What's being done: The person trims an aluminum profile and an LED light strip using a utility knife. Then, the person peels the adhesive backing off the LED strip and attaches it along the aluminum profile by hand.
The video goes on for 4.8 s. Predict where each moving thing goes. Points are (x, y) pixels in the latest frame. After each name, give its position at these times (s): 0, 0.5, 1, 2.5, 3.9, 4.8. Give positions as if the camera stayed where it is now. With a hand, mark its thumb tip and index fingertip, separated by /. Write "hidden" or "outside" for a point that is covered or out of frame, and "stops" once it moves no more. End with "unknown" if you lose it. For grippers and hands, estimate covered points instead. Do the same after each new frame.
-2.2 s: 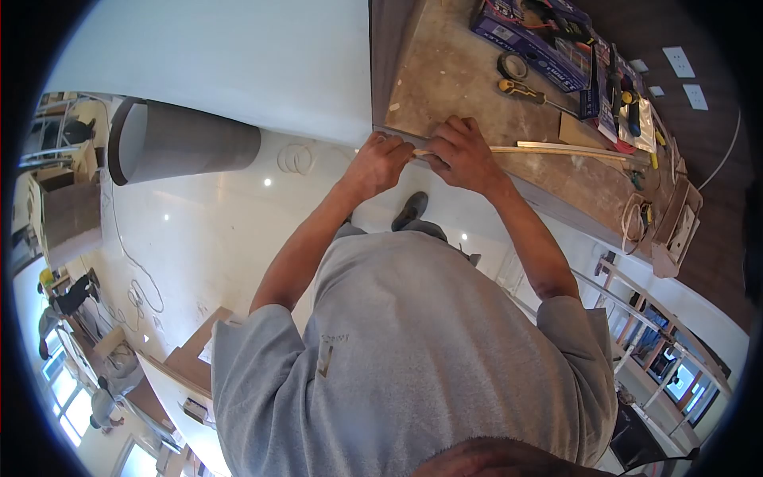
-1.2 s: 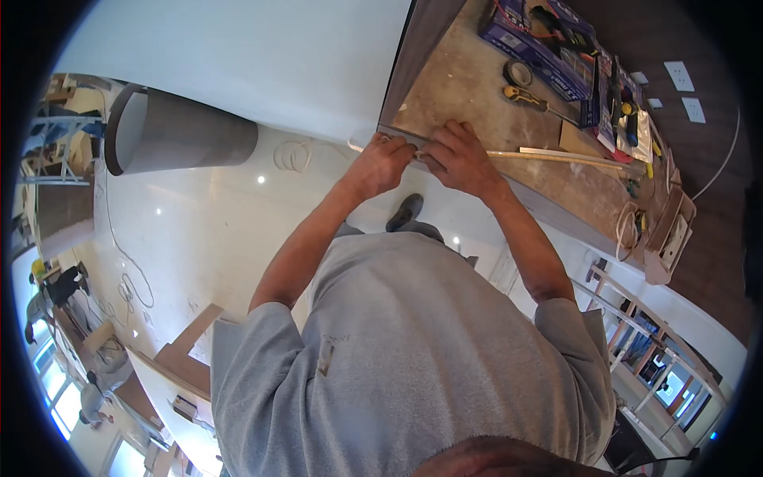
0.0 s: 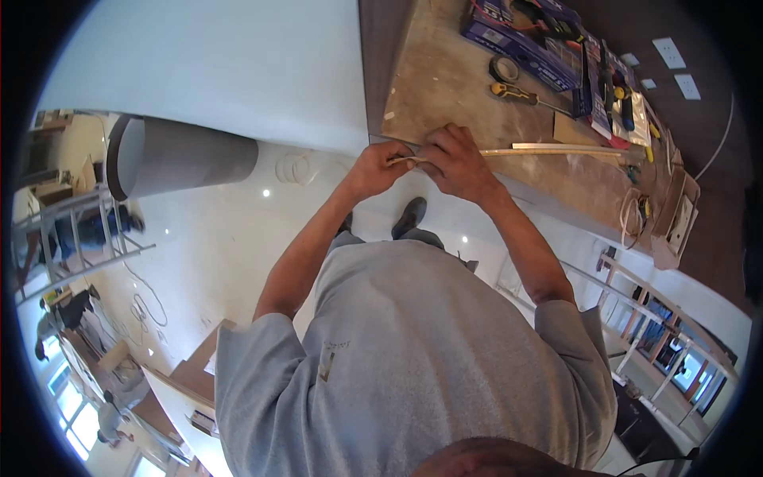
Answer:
long thin LED light strip with tan backing: (495, 151) (496, 154) (484, 156) (474, 151) stops
left hand: (411, 161)/(409, 157) (410, 156)/(408, 160) (408, 152)/(404, 159) (396, 157)/(403, 153) (388, 160)/(394, 156) (381, 165)/(381, 165)
right hand: (425, 164)/(425, 156) (427, 162)/(420, 155) (418, 161)/(411, 151) (408, 155)/(407, 147) (403, 157)/(403, 153) (402, 152)/(401, 151)

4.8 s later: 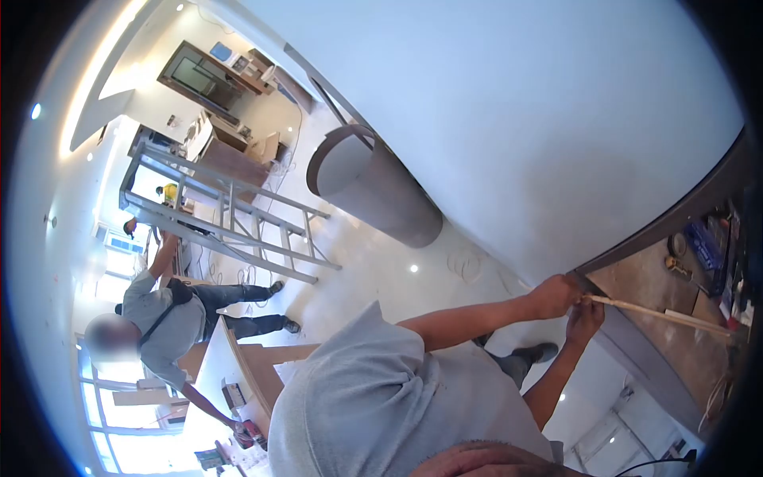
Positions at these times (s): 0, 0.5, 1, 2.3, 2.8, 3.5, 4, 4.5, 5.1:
long thin LED light strip with tan backing: (638, 309) (637, 310) (638, 310) (631, 305) (625, 304) (629, 310) (624, 294) (558, 299) (569, 297)
left hand: (571, 299)/(572, 299) (571, 297)/(572, 296) (568, 301)/(570, 300) (572, 303)/(574, 299) (570, 299)/(567, 295) (561, 302)/(567, 289) (517, 301)/(517, 295) (463, 312)/(459, 309) (458, 323)/(455, 321)

